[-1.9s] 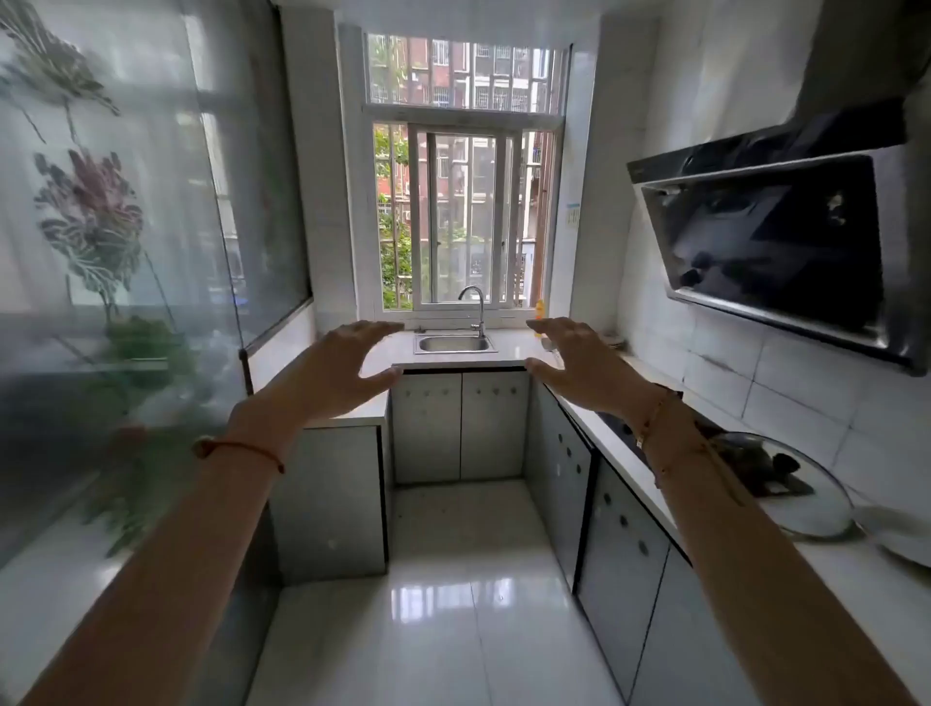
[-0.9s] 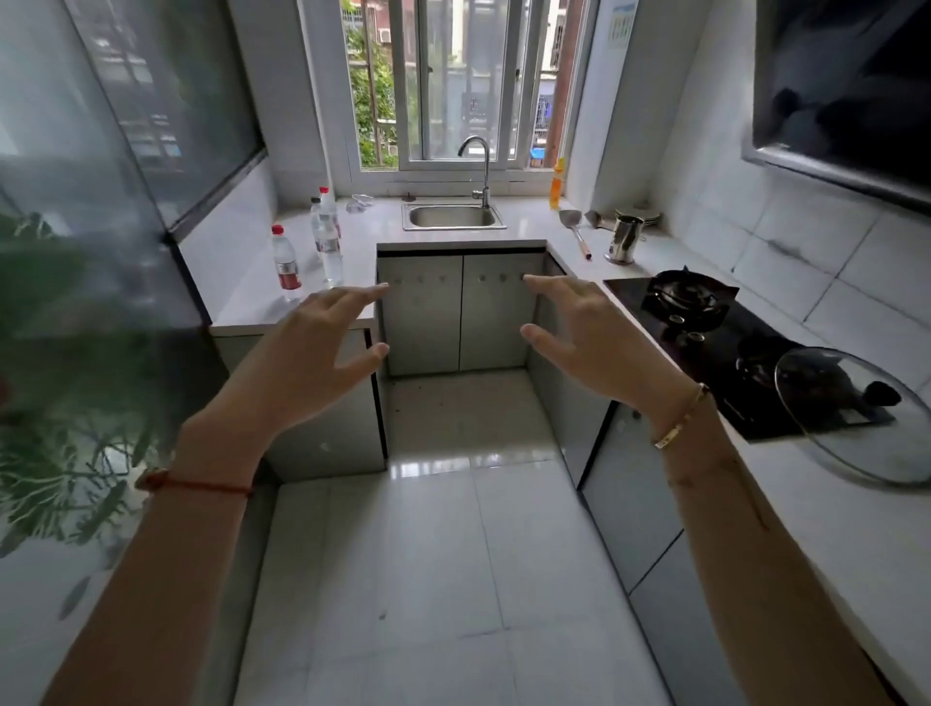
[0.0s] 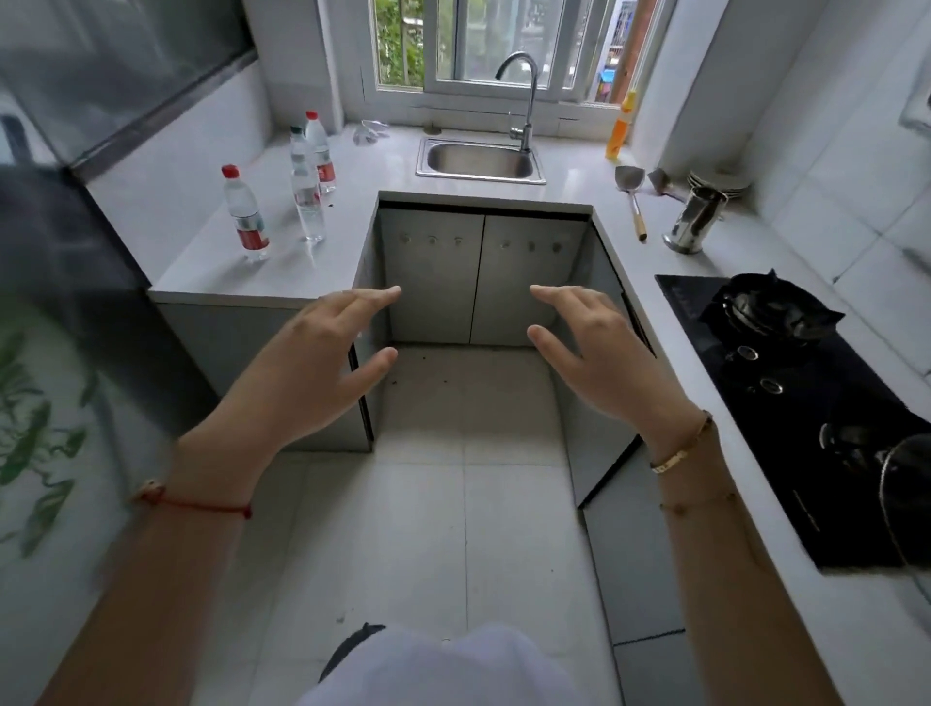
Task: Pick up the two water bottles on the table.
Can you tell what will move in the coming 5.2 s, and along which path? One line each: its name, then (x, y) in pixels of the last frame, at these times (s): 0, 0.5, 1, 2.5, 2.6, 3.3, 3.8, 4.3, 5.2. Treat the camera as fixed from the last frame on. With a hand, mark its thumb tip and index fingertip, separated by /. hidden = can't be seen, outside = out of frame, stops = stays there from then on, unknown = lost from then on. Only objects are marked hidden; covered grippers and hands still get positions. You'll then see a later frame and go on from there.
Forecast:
red-capped water bottle with blue and red label: (246, 215) (246, 215) (246, 215) (246, 215) (246, 215) (246, 215) (246, 215) (248, 215) (290, 211)
left hand: (394, 354)/(397, 284) (421, 290)/(421, 246) (429, 201)/(429, 171) (393, 129)/(374, 110) (385, 134)/(366, 116) (309, 139)/(285, 123) (257, 151)/(232, 132) (239, 173)/(235, 164) (287, 171)/(284, 160)
right hand: (534, 328)/(535, 285) (522, 284)/(521, 260) (498, 200)/(497, 188) (416, 114)/(402, 111) (408, 117)/(392, 115) (333, 129)/(317, 124) (297, 136)/(281, 131) (295, 160)/(286, 159) (310, 155)/(302, 151)

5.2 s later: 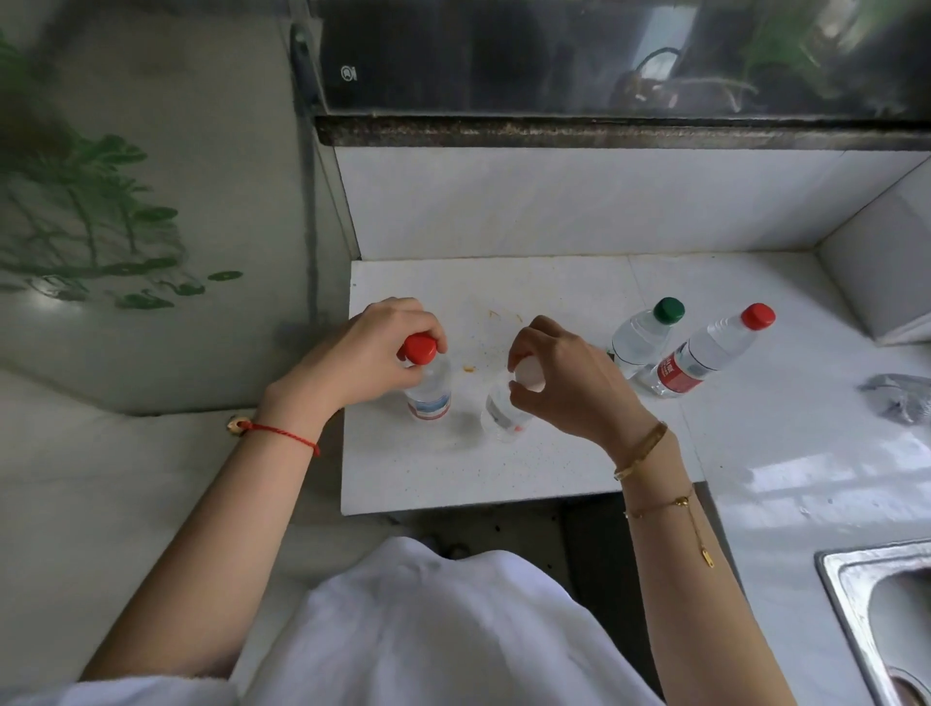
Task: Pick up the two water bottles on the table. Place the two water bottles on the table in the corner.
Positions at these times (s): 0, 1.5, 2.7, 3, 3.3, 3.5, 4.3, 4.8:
red-capped water bottle with blue and red label: (426, 383) outside outside outside outside hidden hidden hidden
white-capped clear water bottle: (514, 400) (80, 650) outside outside outside outside hidden hidden
left hand: (421, 367)/(443, 352) outside outside unknown
right hand: (509, 385)/(515, 366) outside outside unknown

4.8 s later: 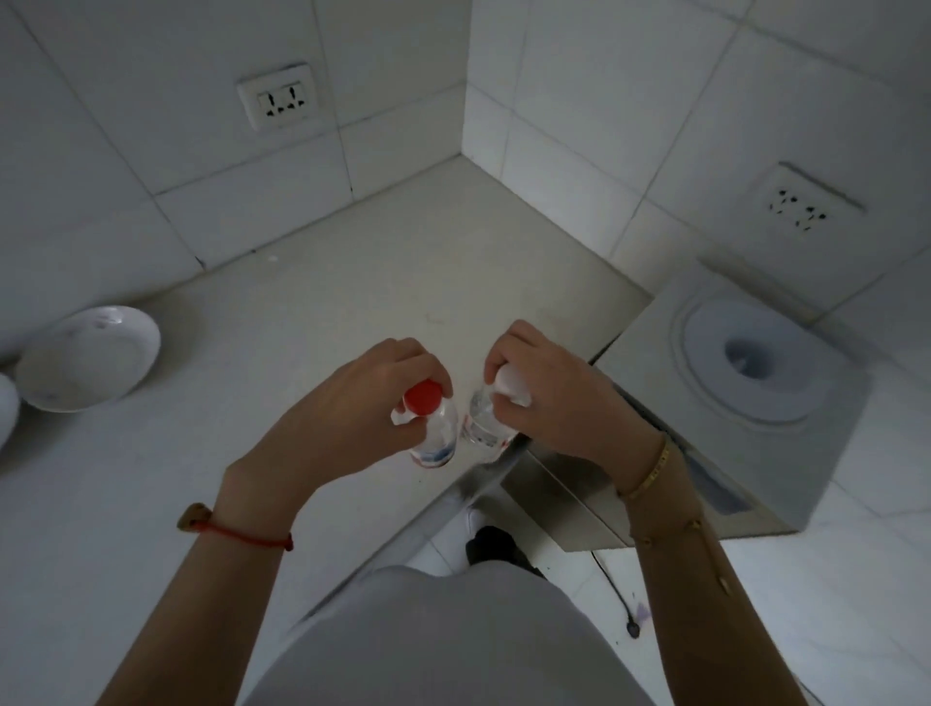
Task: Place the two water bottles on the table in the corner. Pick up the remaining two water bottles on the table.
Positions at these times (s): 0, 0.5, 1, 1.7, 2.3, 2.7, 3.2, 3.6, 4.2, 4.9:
red-capped water bottle with blue and red label: (432, 429) (457, 316) (447, 215) (446, 143) (441, 140) (440, 139) (439, 133) stops
white-capped clear water bottle: (489, 415) (504, 298) (485, 194) (475, 136) (463, 133) (462, 132) (464, 126) stops
left hand: (430, 421)/(451, 392) (474, 273)/(481, 244) (457, 165)/(466, 142) (452, 99)/(458, 80) (442, 94)/(451, 79) (437, 83)/(450, 70) (444, 90)/(438, 56) (447, 78)/(436, 42) (429, 91)/(415, 66) (383, 210)/(361, 177)
right hand: (488, 394)/(494, 375) (516, 252)/(512, 238) (492, 139)/(487, 129) (478, 82)/(474, 75) (466, 81)/(458, 76) (464, 78)/(458, 66) (466, 74)/(464, 53) (469, 63)/(463, 37) (474, 80)/(463, 68) (450, 168)/(425, 147)

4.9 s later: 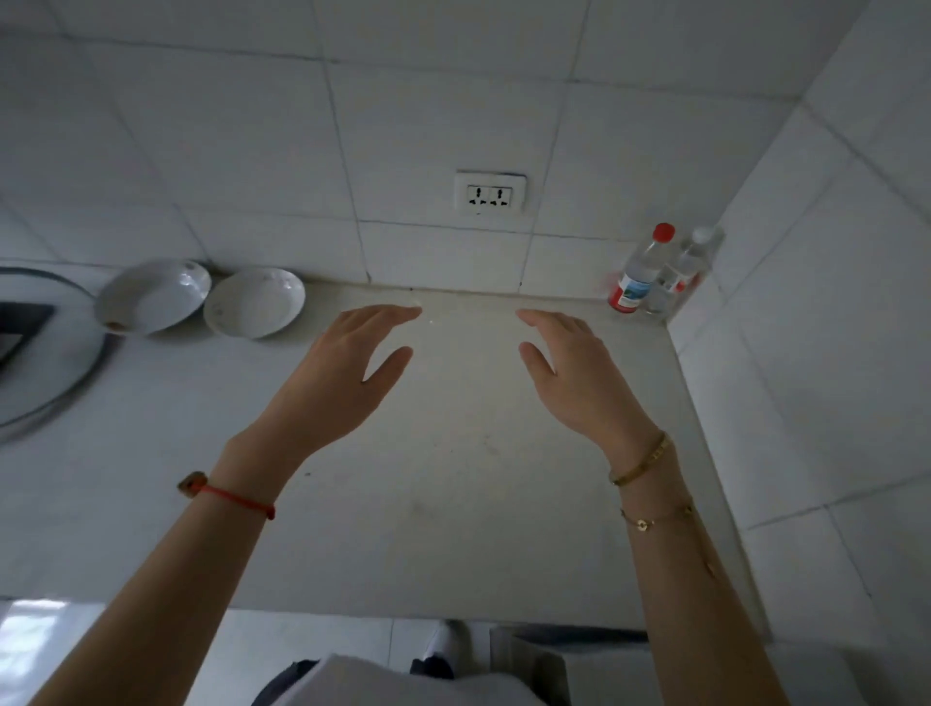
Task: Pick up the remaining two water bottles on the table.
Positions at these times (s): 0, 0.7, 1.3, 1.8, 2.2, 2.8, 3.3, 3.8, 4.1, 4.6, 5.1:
left hand: (407, 351)/(417, 310) (86, 520)/(87, 457) outside outside unknown
right hand: (524, 344)/(522, 309) (279, 436)/(268, 396) outside outside outside outside outside unknown

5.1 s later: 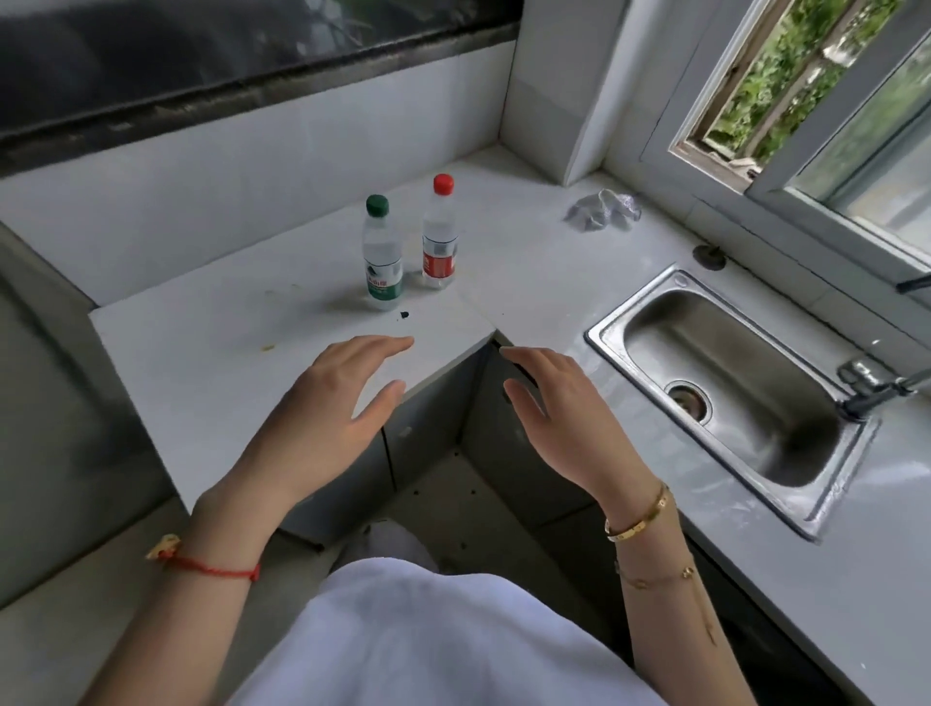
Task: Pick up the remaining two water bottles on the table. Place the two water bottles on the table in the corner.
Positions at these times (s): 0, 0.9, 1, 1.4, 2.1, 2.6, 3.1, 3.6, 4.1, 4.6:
green-capped water bottle with green label: (381, 255) (381, 255) (381, 255) (381, 255) (383, 264) (380, 293) (364, 393) (310, 509) outside outside
red-capped water bottle with red label: (439, 233) (439, 233) (439, 233) (439, 233) (438, 249) (440, 260) (421, 346) (342, 423) (170, 588) outside
left hand: (401, 381)/(413, 334) (378, 199)/(383, 164) (374, 187)/(380, 153) (393, 196)/(395, 172) (380, 219)/(386, 203) (379, 256)/(384, 231) (370, 367)/(364, 332) (311, 506)/(283, 472) outside outside
right hand: (510, 378)/(503, 346) (464, 197)/(458, 177) (455, 178)/(451, 158) (433, 170)/(432, 150) (442, 191)/(436, 181) (449, 211)/(439, 191) (432, 305)/(410, 281) (341, 399)/(305, 382) (97, 611)/(42, 626) outside

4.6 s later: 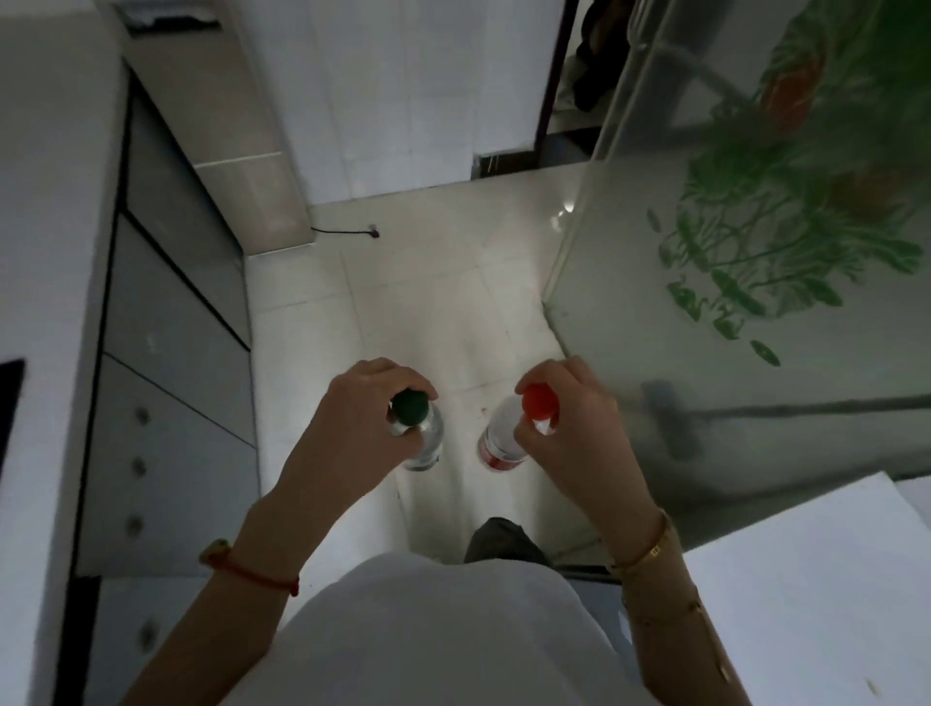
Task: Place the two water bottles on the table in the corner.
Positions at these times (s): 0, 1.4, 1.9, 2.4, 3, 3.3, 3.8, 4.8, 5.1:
green-capped water bottle with green label: (419, 432) (315, 121) (226, 53) (160, 31) outside outside outside outside outside
red-capped water bottle with red label: (509, 432) (374, 116) (272, 46) (210, 21) outside outside outside outside outside
left hand: (426, 428)/(429, 392) (310, 105)/(305, 83) (223, 35)/(213, 20) (154, 13)/outside outside outside outside outside outside
right hand: (517, 424)/(522, 390) (368, 94)/(363, 76) (264, 25)/(258, 7) outside outside outside outside outside outside

